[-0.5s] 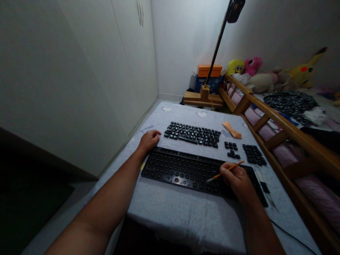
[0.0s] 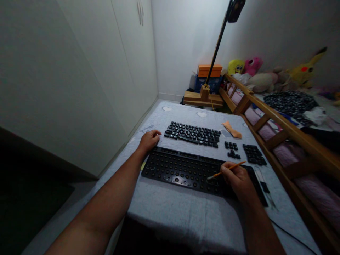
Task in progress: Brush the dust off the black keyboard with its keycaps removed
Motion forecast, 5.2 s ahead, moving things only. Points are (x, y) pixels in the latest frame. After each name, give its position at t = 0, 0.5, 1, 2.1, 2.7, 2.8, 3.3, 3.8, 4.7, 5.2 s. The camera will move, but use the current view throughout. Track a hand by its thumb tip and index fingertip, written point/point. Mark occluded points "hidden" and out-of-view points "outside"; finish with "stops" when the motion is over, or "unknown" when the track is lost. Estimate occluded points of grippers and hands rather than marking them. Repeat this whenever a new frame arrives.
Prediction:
small orange-handled paintbrush: (225, 171) (226, 171) (225, 174) (226, 177) (226, 173) (223, 176) (227, 181) (232, 186) (235, 176) (232, 173)
right hand: (220, 167)/(222, 174) (221, 167)/(222, 174) (219, 169)/(222, 176) (220, 173)/(223, 180) (220, 170)/(220, 177) (218, 173)/(218, 179) (220, 179)/(221, 186) (227, 184)/(227, 191) (228, 173)/(227, 179) (225, 169)/(225, 177)

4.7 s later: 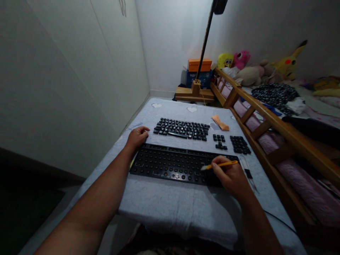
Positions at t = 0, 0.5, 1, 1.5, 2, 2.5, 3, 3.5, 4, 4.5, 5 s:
right hand: (213, 164)/(212, 169) (210, 160)/(210, 167) (211, 160)/(210, 166) (212, 158)/(210, 163) (216, 160)/(213, 166) (214, 162)/(214, 171) (212, 159)/(210, 164) (213, 159)/(211, 163) (216, 161)/(215, 168) stops

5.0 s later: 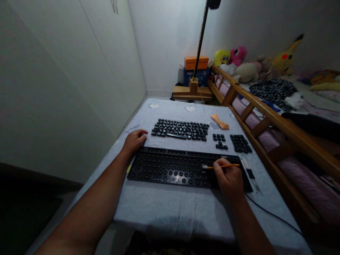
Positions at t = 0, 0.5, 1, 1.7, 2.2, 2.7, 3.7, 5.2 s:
small orange-handled paintbrush: (220, 166) (221, 165) (223, 169) (222, 170) (224, 172) (222, 173) (222, 172) (222, 166)
right hand: (215, 163)/(214, 171) (216, 162)/(214, 167) (219, 164)/(218, 173) (217, 167)/(220, 177) (219, 167)/(221, 177) (217, 168)/(220, 179) (217, 168)/(218, 178) (218, 163)/(216, 170)

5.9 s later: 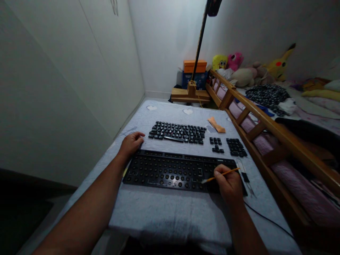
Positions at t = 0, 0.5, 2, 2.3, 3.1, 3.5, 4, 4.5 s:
small orange-handled paintbrush: (220, 176) (223, 168) (229, 128) (223, 128) (218, 130) stops
right hand: (215, 170)/(216, 179) (217, 165)/(215, 165) (230, 130)/(228, 128) (224, 130)/(222, 127) (220, 133)/(217, 133) (222, 132)/(220, 132) (221, 154)/(218, 153) (218, 158)/(215, 159)

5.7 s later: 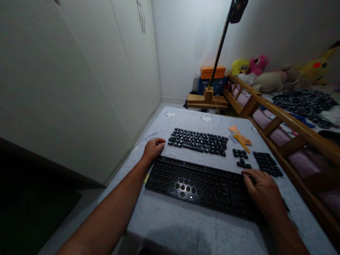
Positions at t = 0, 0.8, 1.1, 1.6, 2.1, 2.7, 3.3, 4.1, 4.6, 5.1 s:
black keycap: (170, 143) (170, 143) (171, 143) (171, 143) (170, 144) (170, 144) (167, 141) (151, 182) stops
left hand: (165, 144)/(166, 143) (168, 144)/(170, 141) (169, 145)/(170, 142) (170, 145)/(171, 142) (169, 146)/(171, 144) (169, 147)/(171, 144) (166, 144)/(167, 141) (148, 185)/(153, 182) (147, 188)/(152, 185) (150, 187)/(153, 185)
right hand: (245, 175)/(240, 174) (247, 175)/(243, 174) (247, 175)/(243, 174) (246, 175)/(242, 174) (248, 175)/(244, 173) (246, 174)/(243, 172) (204, 181)/(206, 167) (205, 181)/(206, 170) stops

